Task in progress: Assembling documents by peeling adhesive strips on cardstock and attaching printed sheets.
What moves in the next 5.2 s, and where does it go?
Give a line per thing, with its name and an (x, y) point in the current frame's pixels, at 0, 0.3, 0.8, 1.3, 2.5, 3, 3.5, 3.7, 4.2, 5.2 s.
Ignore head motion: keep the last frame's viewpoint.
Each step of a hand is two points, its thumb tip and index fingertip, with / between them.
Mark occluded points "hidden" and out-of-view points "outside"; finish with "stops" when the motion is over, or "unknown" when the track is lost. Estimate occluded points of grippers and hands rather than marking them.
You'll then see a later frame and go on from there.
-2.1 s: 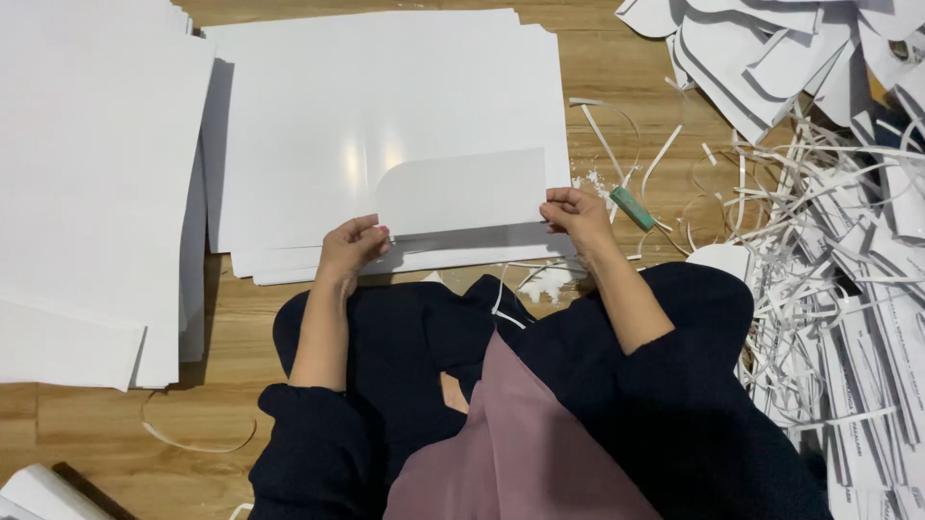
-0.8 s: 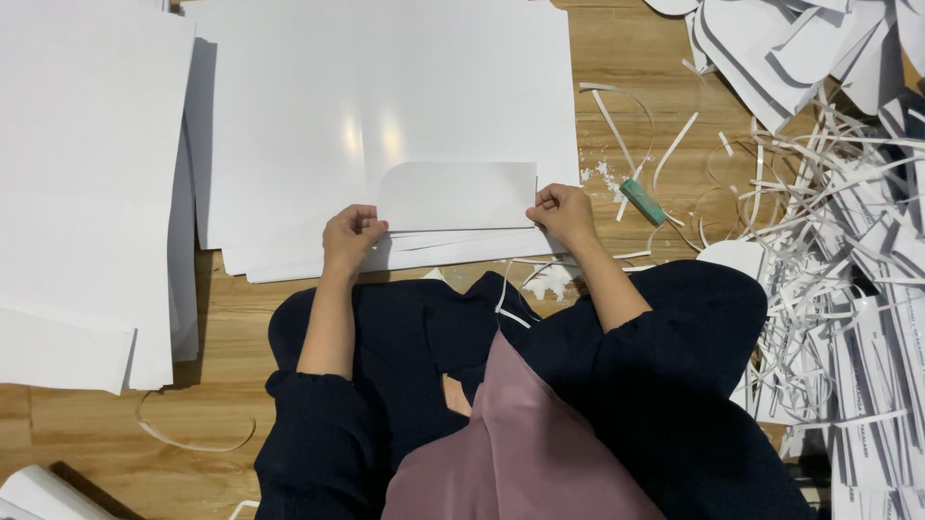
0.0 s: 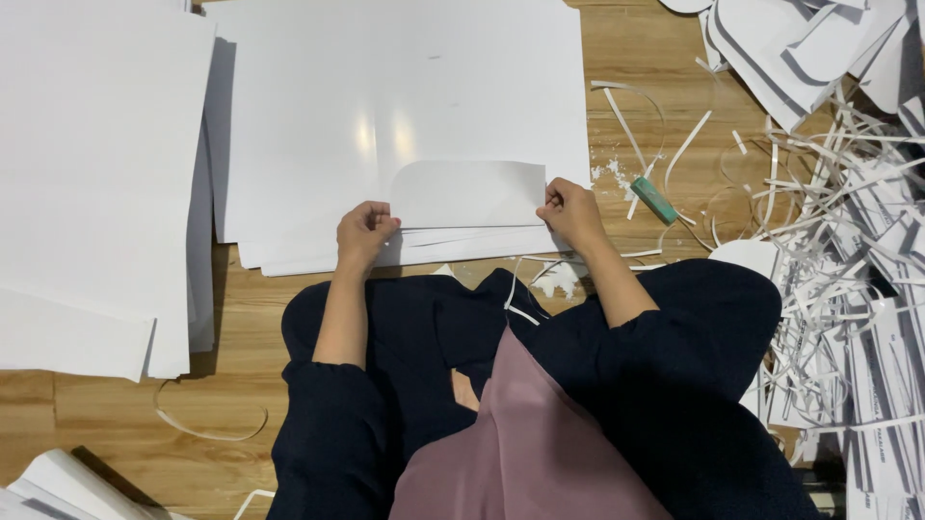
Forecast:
printed cardstock folder: (384, 110) (384, 110) (384, 110) (384, 110) (384, 110) (384, 110) (384, 110) (384, 110) (384, 110) (419, 62)
small green pressing tool: (653, 199) (653, 199) (653, 199) (653, 199) (643, 180) (546, 175) (432, 216) (390, 231) (699, 238) (699, 238)
thin white adhesive backing strips: (624, 130) (624, 130) (624, 130) (624, 130) (624, 130) (567, 114) (559, 158) stops
left hand: (394, 223)/(391, 213) (394, 226)/(393, 215) (394, 229)/(391, 219) (395, 227)/(392, 219) (528, 210)/(514, 165) (508, 217)/(509, 166) (528, 176)/(511, 170) (533, 180)/(509, 174) (387, 218)/(357, 177) (254, 122)/(331, 130)
right hand: (539, 212)/(547, 204) (541, 211)/(546, 203) (541, 212)/(545, 204) (540, 210)/(546, 205) (619, 177)/(655, 161) (546, 183)/(550, 174) (458, 230)/(463, 232) (406, 241)/(411, 235) (552, 217)/(565, 216) (409, 190)/(407, 172)

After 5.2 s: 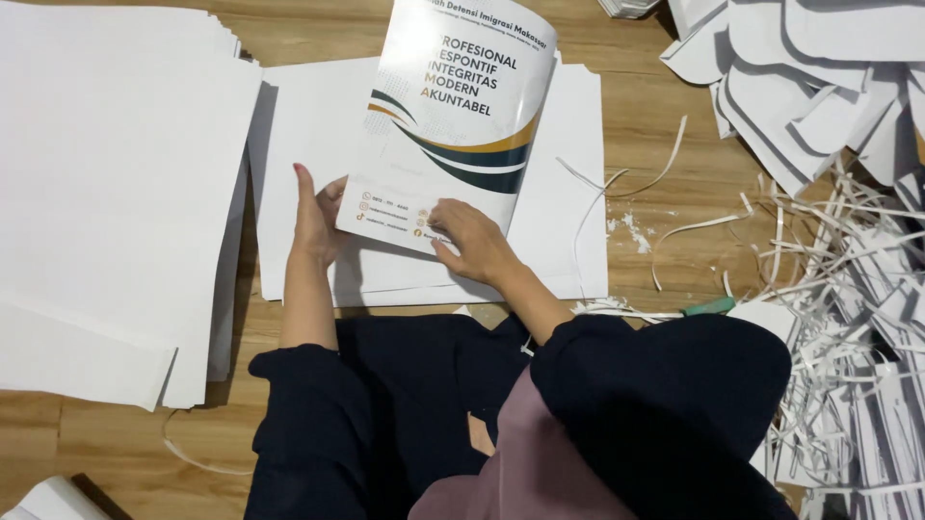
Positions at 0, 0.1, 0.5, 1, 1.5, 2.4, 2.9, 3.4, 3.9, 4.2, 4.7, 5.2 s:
printed cardstock folder: (448, 123) (456, 128) (458, 144) (464, 145) (463, 146) (451, 148) (449, 146) (440, 146) (442, 168) (441, 156) (475, 147) outside
left hand: (291, 167)/(359, 178) (369, 202)/(359, 201) (372, 226)/(362, 223) (373, 228)/(364, 225) (377, 232)/(365, 229) (376, 247)/(362, 245) (457, 249)/(454, 184) (435, 247)/(449, 185) (425, 239)/(452, 188) (428, 245)/(446, 187) (472, 261)/(454, 216) (481, 283)/(463, 239)
right hand: (430, 242)/(430, 224) (445, 231)/(445, 217) (475, 208)/(497, 166) (475, 211)/(498, 168) (475, 213)/(497, 169) (473, 218)/(492, 174) (473, 216)/(492, 171) (520, 166)/(578, 130) (523, 76)/(580, 30) (514, 262)/(554, 210) (559, 223)/(576, 216) outside

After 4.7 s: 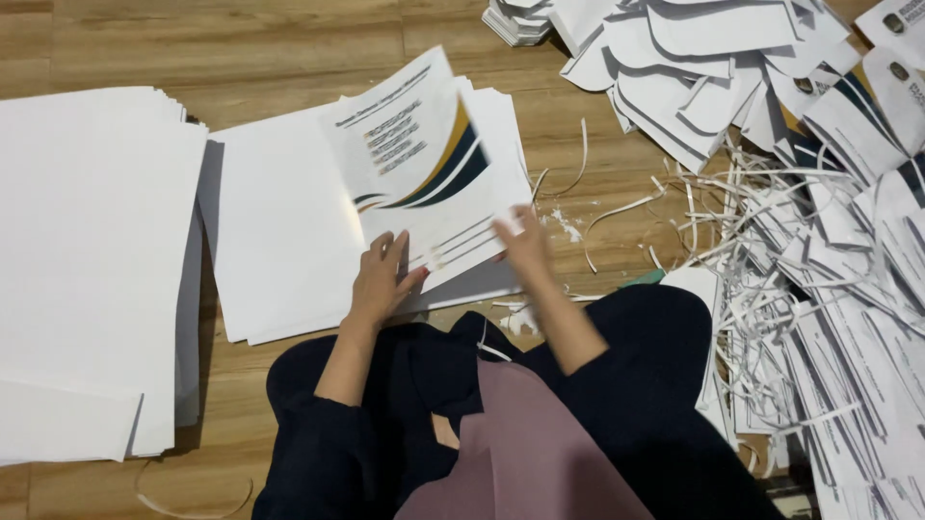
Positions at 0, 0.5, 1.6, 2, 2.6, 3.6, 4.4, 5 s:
printed cardstock folder: (416, 170) (916, 166) hidden hidden hidden hidden hidden hidden
bunch of white cardstock pockets: hidden hidden hidden hidden hidden hidden (671, 27) (687, 16)
thin white adhesive backing strips: (534, 225) (534, 225) (534, 225) (545, 250) (557, 237) stops
left hand: (425, 270)/(403, 234) (438, 289)/(417, 253) (432, 282)/(398, 250) (431, 278)/(394, 243) (436, 299)/(416, 267) (302, 311)/(285, 298) (314, 302)/(290, 285) (356, 263)/(342, 242)
right hand: (495, 223)/(510, 214) (842, 227)/(913, 187) (579, 220)/(582, 215) (535, 247)/(539, 245) (554, 315)/(560, 298) (645, 195)/(666, 183) (641, 99)/(677, 15) (683, 83)/(663, 41)

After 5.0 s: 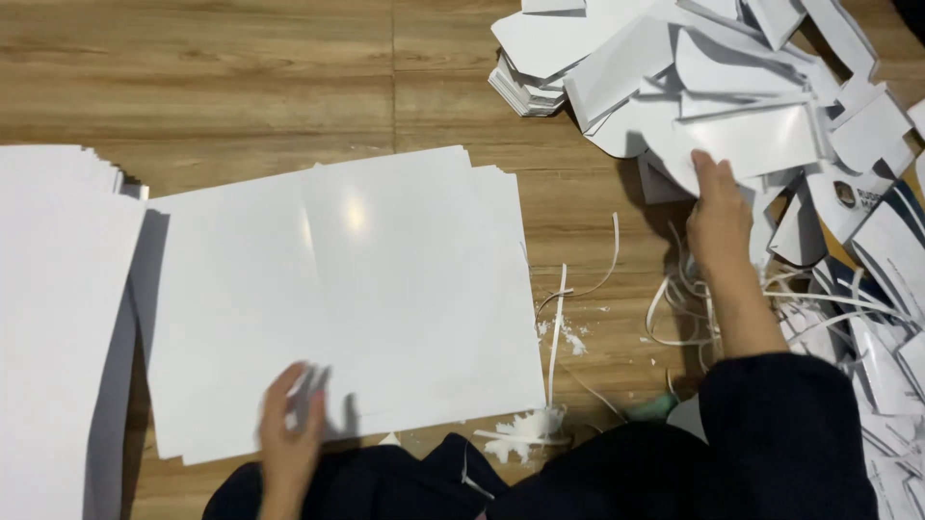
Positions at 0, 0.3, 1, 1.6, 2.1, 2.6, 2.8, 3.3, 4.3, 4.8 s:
white cardstock pocket: outside outside outside outside outside outside outside outside (364, 432) (401, 375)
bunch of white cardstock pockets: (730, 137) (514, 315) outside outside outside stops
few loose white cardstock pockets: hidden (626, 279) (626, 279) (532, 272) (701, 261) (704, 277) stops
left hand: (316, 396)/(301, 368) (460, 363)/(455, 349) outside (3, 471)/outside (545, 452)/(545, 399) (84, 488)/(58, 469) outside outside (390, 441)/(374, 416) (330, 392)/(327, 382)
right hand: (716, 207)/(698, 157) (534, 397)/(493, 361) (430, 495)/(434, 449) (477, 299)/(505, 267) (717, 297)/(727, 297) (570, 328)/(587, 335) (663, 351)/(663, 354) (693, 317)/(711, 311) (460, 461)/(465, 449) (507, 365)/(508, 363)

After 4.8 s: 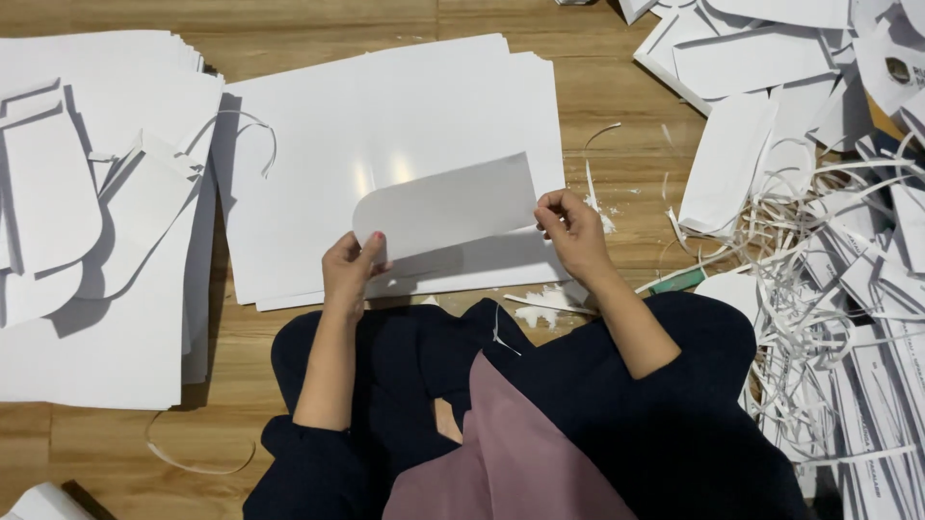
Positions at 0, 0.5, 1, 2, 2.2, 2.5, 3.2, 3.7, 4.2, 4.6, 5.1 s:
white cardstock pocket: (445, 207) (456, 219) (468, 226) (468, 229) (468, 229) (470, 229) stops
left hand: (383, 234)/(379, 232) (403, 250)/(390, 243) (425, 253)/(403, 236) (422, 255)/(408, 239) (422, 257)/(406, 238) stops
right hand: (540, 210)/(541, 210) (532, 228)/(538, 227) (543, 235)/(546, 230) (542, 235)/(543, 233) (543, 235)/(544, 233) (545, 236)/(546, 232) stops

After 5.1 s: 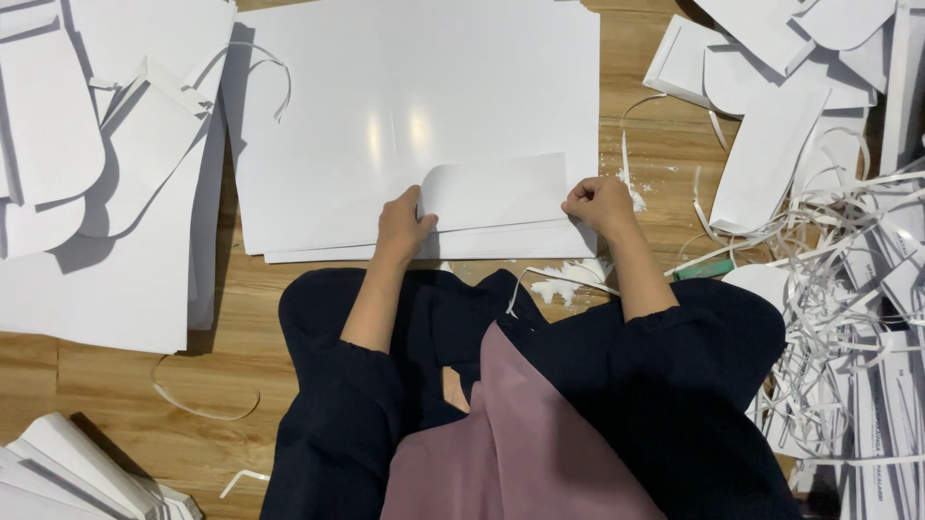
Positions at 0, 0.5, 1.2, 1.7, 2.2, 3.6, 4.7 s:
white cardstock pocket: (494, 192) (496, 193) (494, 193) (489, 192) (493, 181) (475, 199) (475, 199)
left hand: (432, 218)/(415, 190) (432, 219)/(417, 191) (430, 223)/(417, 199) (426, 228)/(410, 220) (534, 209)/(532, 167) (534, 325)/(526, 318) (494, 307)/(469, 307)
right hand: (574, 205)/(569, 204) (570, 207)/(569, 203) (572, 207)/(570, 206) (571, 205)/(568, 205) (566, 206)/(577, 207) (528, 310)/(537, 301) (589, 212)/(595, 215)

